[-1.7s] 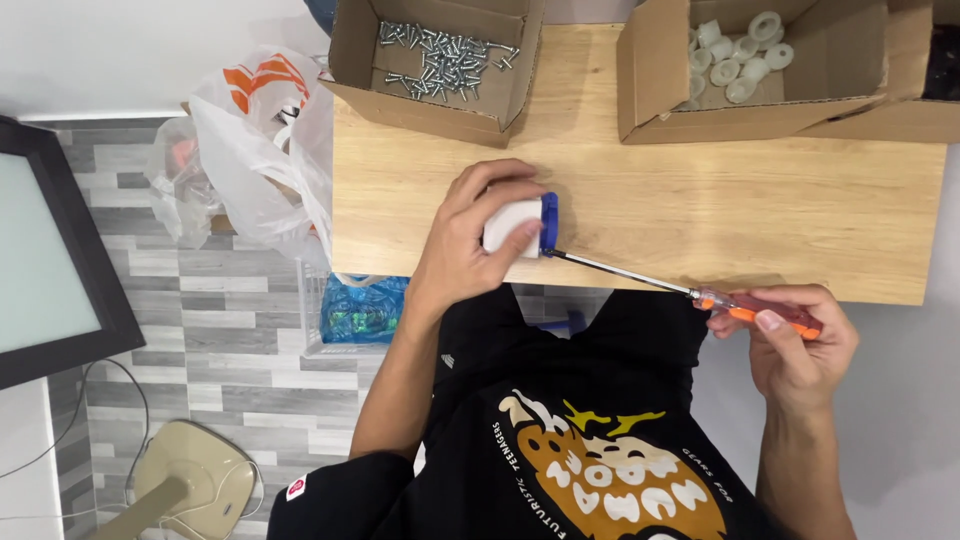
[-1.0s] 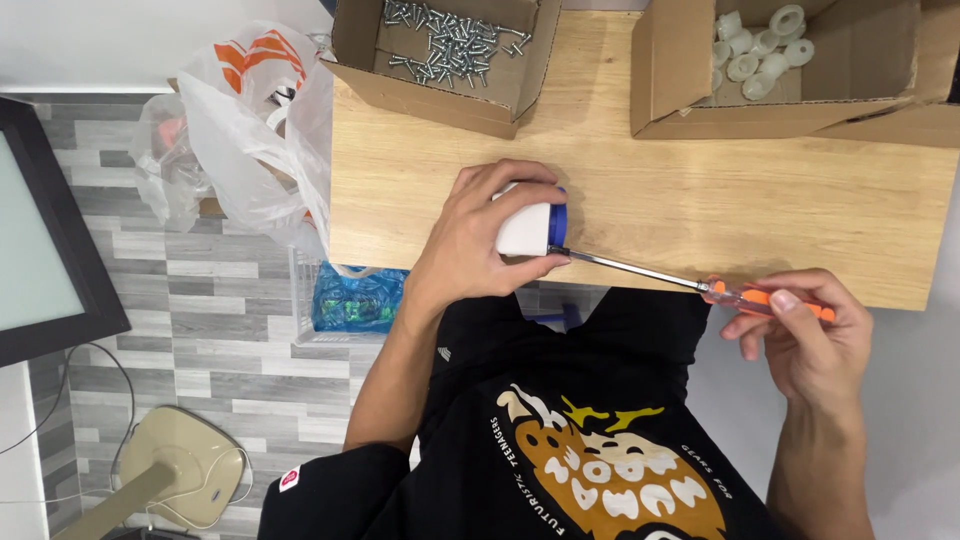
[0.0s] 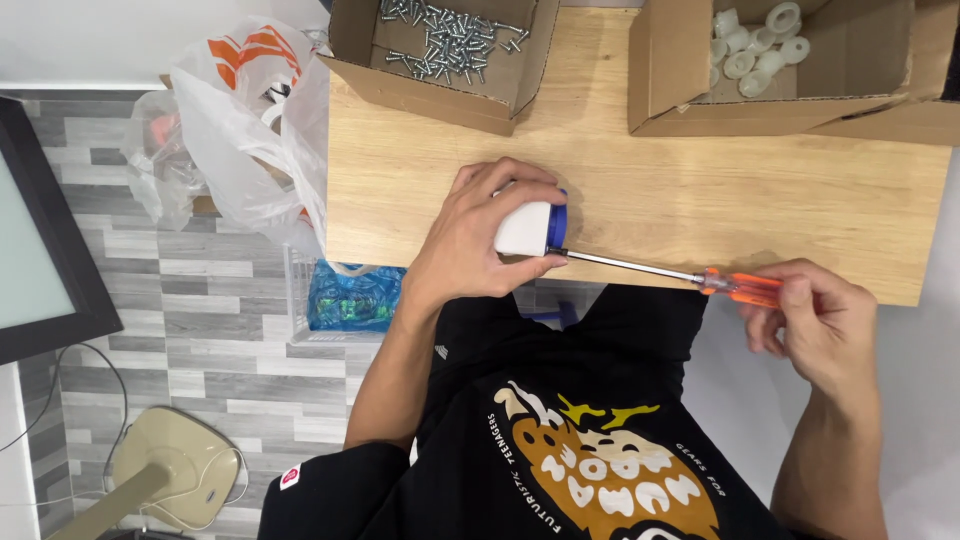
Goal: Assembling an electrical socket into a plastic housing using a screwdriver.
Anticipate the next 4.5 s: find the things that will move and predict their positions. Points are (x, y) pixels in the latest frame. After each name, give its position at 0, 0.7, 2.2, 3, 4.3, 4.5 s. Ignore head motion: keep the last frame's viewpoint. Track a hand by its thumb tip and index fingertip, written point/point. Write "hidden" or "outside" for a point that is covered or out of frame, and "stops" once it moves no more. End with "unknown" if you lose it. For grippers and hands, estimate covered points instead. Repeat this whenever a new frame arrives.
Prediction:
right hand: (781, 276)/(759, 281) (775, 274)/(740, 288) (779, 317)/(795, 295) (784, 282)/(749, 279) (781, 305)/(773, 266) (759, 299)/(762, 285)

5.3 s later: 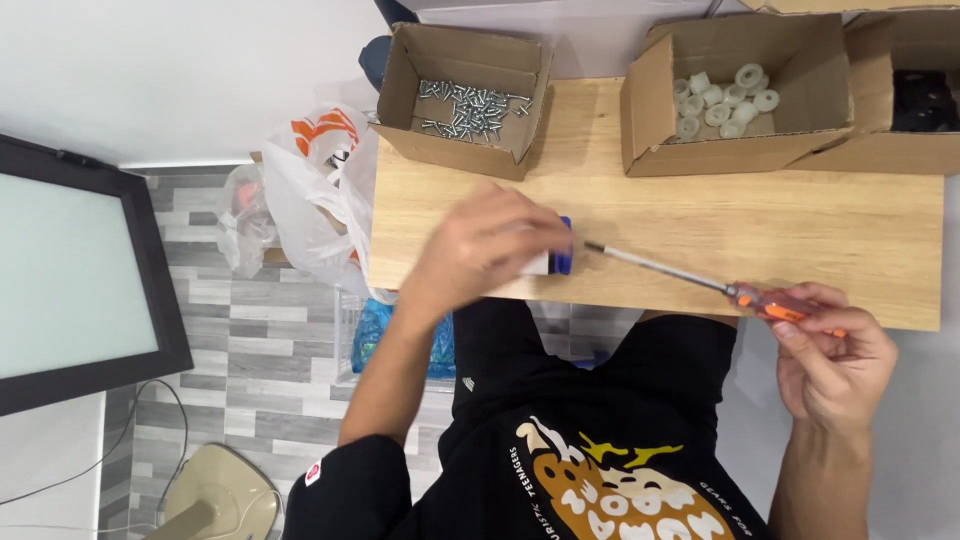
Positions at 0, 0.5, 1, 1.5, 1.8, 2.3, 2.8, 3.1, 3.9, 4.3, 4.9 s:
orange-handled screwdriver: (717, 287) (684, 243) (662, 220) stops
white plastic housing: (530, 256) (525, 242) (521, 252) (478, 236) stops
blue and black electrical socket: (562, 249) (567, 247) (559, 246) (572, 260) (591, 270) (611, 255) (721, 304) (746, 327) (676, 311) (650, 307) (642, 345)
black rubber gasket: hidden (554, 246) (548, 247) (576, 261) (592, 266) (596, 271) (909, 97) hidden hidden hidden hidden
left hand: (556, 241)/(567, 237) (557, 251)/(551, 200) (543, 291)/(543, 218) (513, 269)/(502, 201) (565, 250)/(572, 230) (578, 251)/(582, 247) (824, 129)/(826, 126) (913, 136)/outside (691, 362)/(691, 287) (679, 350)/(662, 276) (618, 361)/(652, 300)
right hand: (778, 332)/(805, 328) (735, 277)/(751, 257) (590, 298)/(601, 221) (565, 295)/(577, 225) (590, 297)/(611, 232) (590, 294)/(636, 225) (688, 338)/(764, 280) (707, 357)/(792, 303) (657, 339)/(709, 267) (635, 345)/(672, 274) (705, 325)/(686, 293)

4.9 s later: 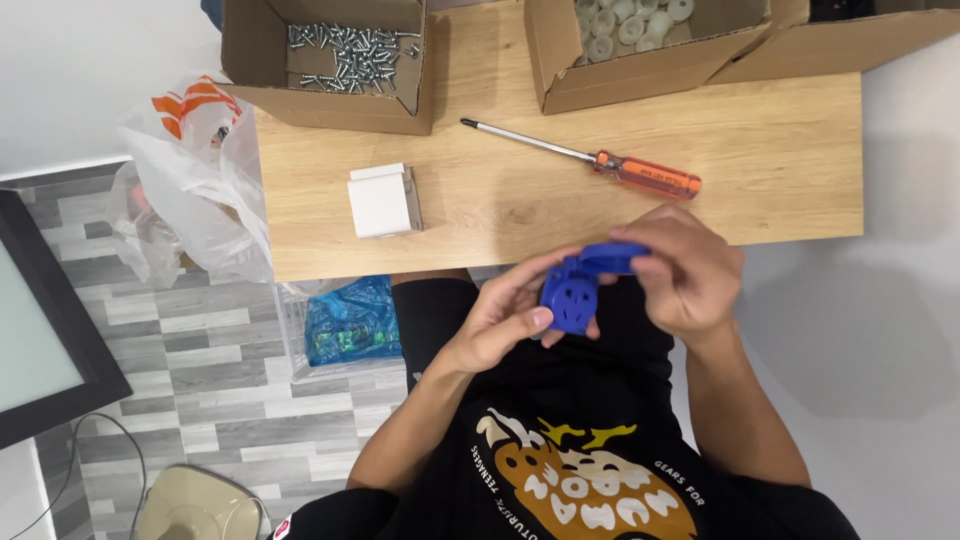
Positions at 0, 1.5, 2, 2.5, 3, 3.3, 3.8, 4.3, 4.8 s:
orange-handled screwdriver: (582, 156) (582, 156) (585, 154) (658, 283) (637, 294) (635, 297) (628, 303) (634, 313) (634, 318)
blue and black electrical socket: (571, 295) (550, 304) (515, 290) (466, 277) (466, 286) (466, 290) (463, 288) (472, 292) (471, 292)
left hand: (550, 317)/(578, 245) (565, 357)/(552, 255) (532, 316)/(519, 259) (488, 289)/(478, 249) (483, 294)/(477, 262) (482, 298)/(480, 268) (479, 297)/(478, 270) (485, 302)/(484, 271) (485, 301)/(486, 276)
right hand: (631, 264)/(610, 233) (570, 338)/(574, 296) (623, 187)/(630, 160) (709, 301)/(720, 268) (689, 313)/(694, 286) (686, 315)/(691, 287) (681, 321)/(679, 293) (690, 331)/(693, 306) (696, 323)/(684, 301)

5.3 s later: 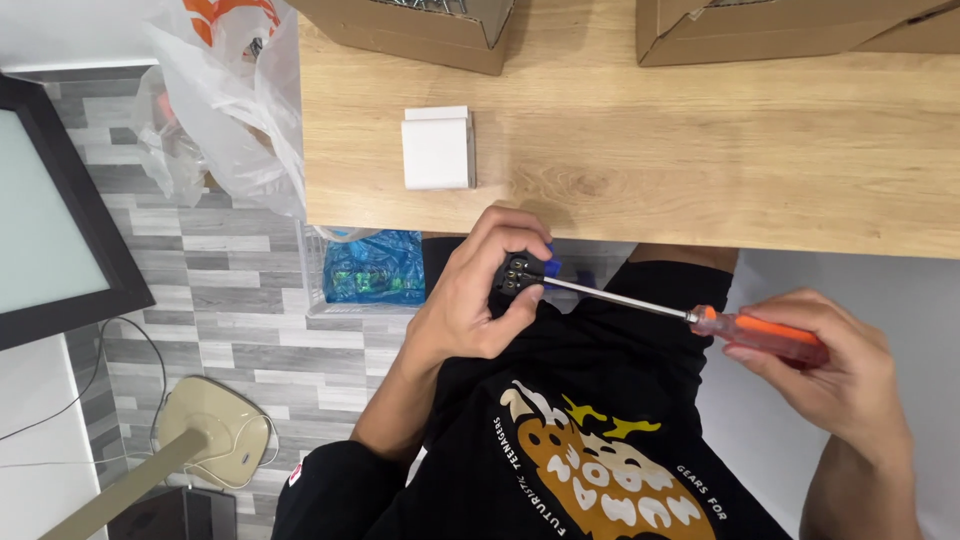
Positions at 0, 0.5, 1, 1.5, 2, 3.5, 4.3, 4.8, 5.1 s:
orange-handled screwdriver: (682, 315) (673, 307) (670, 323) (687, 327) (686, 337) (659, 333) (668, 312) (677, 222) (677, 191)
blue and black electrical socket: (525, 273) (523, 271) (522, 270) (512, 273) (523, 279) (527, 272) (490, 269) (514, 266) (522, 265)
left hand: (538, 287)/(546, 257) (536, 283)/(545, 252) (533, 285)/(545, 254) (526, 286)/(532, 255) (534, 294)/(540, 258) (564, 303)/(542, 246) (549, 286)/(493, 238) (548, 285)/(514, 233) (555, 293)/(503, 225)
right hand: (729, 358)/(751, 319) (724, 345)/(731, 291) (717, 361)/(728, 321) (734, 365)/(743, 326) (729, 373)/(741, 334) (673, 356)/(694, 320) (683, 346)/(692, 323) (690, 275)/(707, 248) (705, 239)/(729, 214)

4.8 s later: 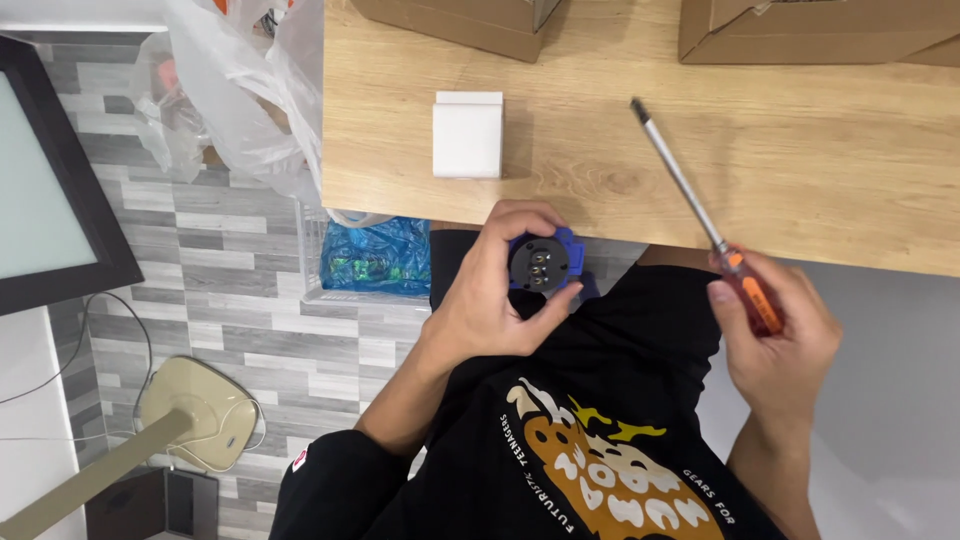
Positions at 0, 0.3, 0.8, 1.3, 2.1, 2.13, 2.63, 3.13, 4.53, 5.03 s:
orange-handled screwdriver: (710, 226) (713, 195) (656, 143) stops
white plastic housing: (468, 135) (468, 135) (468, 135) (468, 135) (468, 135) (468, 135) (468, 135) (468, 135) (480, 171) (531, 225)
blue and black electrical socket: (545, 262) (552, 262) (559, 262) (601, 269) (625, 273) (625, 273) (623, 282) (593, 287) hidden hidden
left hand: (578, 285)/(547, 229) (583, 293)/(535, 219) (591, 294)/(559, 224) (617, 285)/(612, 234) (595, 335)/(573, 250) (594, 335)/(573, 250) (618, 346)/(608, 275) (604, 316)/(606, 270) (519, 230)/(446, 141) (551, 326)/(482, 218)
right hand: (715, 282)/(735, 255) (734, 246)/(763, 222) (697, 176)/(709, 169) (591, 286)/(611, 225) (671, 275)/(642, 222) (673, 275)/(644, 223) (661, 283)/(636, 236) (597, 324)/(616, 249) outside (558, 261)/(553, 137)

